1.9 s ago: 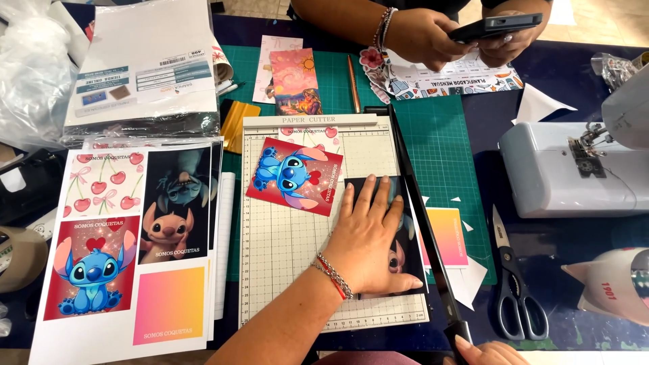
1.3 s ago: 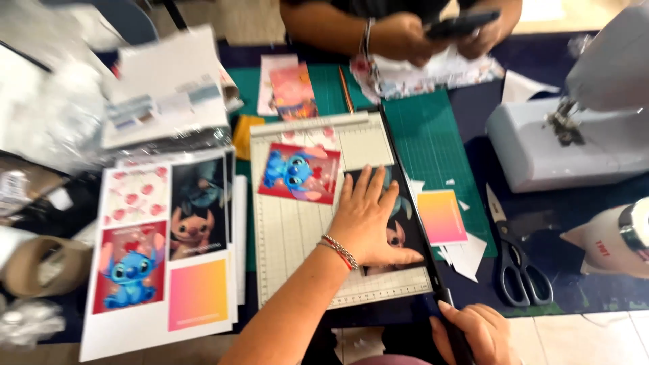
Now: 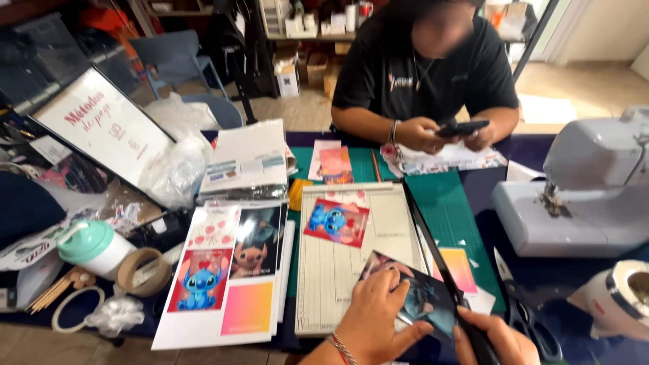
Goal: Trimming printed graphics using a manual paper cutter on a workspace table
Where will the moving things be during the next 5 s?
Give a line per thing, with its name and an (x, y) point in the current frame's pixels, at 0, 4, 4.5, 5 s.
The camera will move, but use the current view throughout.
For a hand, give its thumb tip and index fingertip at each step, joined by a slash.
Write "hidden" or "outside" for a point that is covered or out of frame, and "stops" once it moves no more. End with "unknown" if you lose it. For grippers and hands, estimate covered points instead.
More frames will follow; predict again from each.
dark Stitch and Angel printed card: (411, 294) (405, 255) stops
black paper cutter blade arm: (443, 269) hidden hidden (422, 272)
left hand: (430, 328)/(408, 283) (434, 290)/(415, 224) (428, 290)/(411, 229) (425, 289)/(406, 232)

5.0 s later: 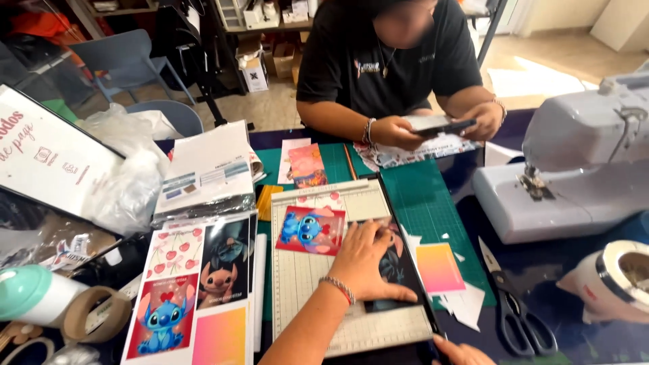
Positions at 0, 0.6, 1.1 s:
dark Stitch and Angel printed card: (385, 264) (372, 316) (325, 299)
black paper cutter blade arm: (412, 272) (411, 268) (420, 252)
left hand: (414, 301)/(389, 236) (380, 342)/(392, 328) (396, 305)/(361, 257)
right hand: (435, 359)/(436, 336) (430, 351)/(431, 329) (454, 307)/(451, 285)

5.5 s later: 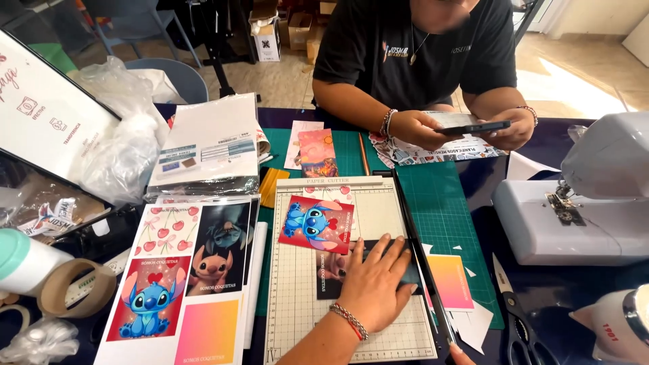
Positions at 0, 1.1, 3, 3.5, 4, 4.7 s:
dark Stitch and Angel printed card: (369, 270) (370, 271) (346, 312) (310, 249) (303, 238) (303, 232)
black paper cutter blade arm: hidden (425, 272) hidden (447, 301) stops
left hand: (416, 285)/(409, 252) (419, 289)/(408, 253) (413, 352)/(398, 301) (319, 269)/(354, 265) (362, 317)/(364, 263) (409, 306)/(401, 256)

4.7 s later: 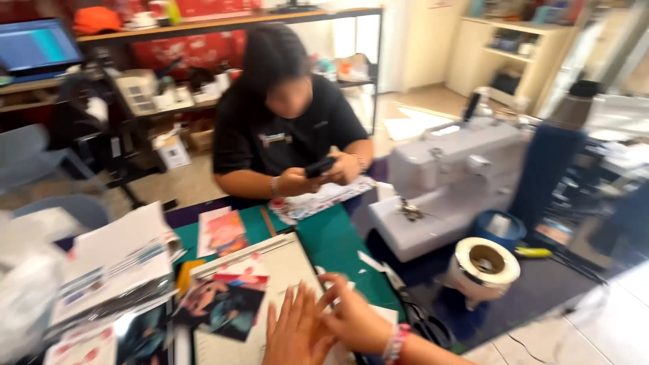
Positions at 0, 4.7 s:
black paper cutter blade arm: (319, 282) (323, 305)
left hand: (332, 334)/(309, 294) (327, 318)/(322, 297)
right hand: (324, 317)/(323, 278) outside

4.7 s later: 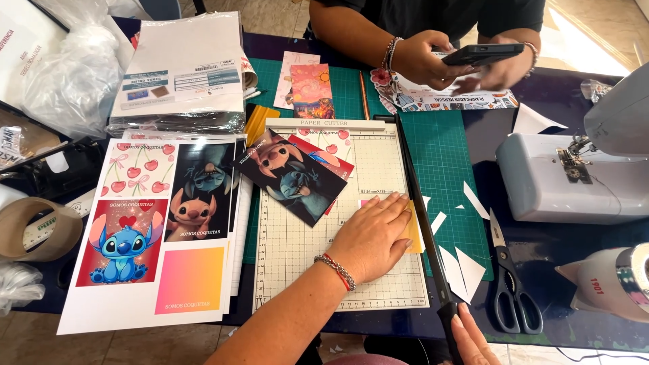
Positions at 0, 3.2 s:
black paper cutter blade arm: (426, 233) (438, 245)
pink-yellow gradient card: (396, 225) (399, 265)
left hand: (409, 240)/(409, 214) (376, 262)/(390, 262)

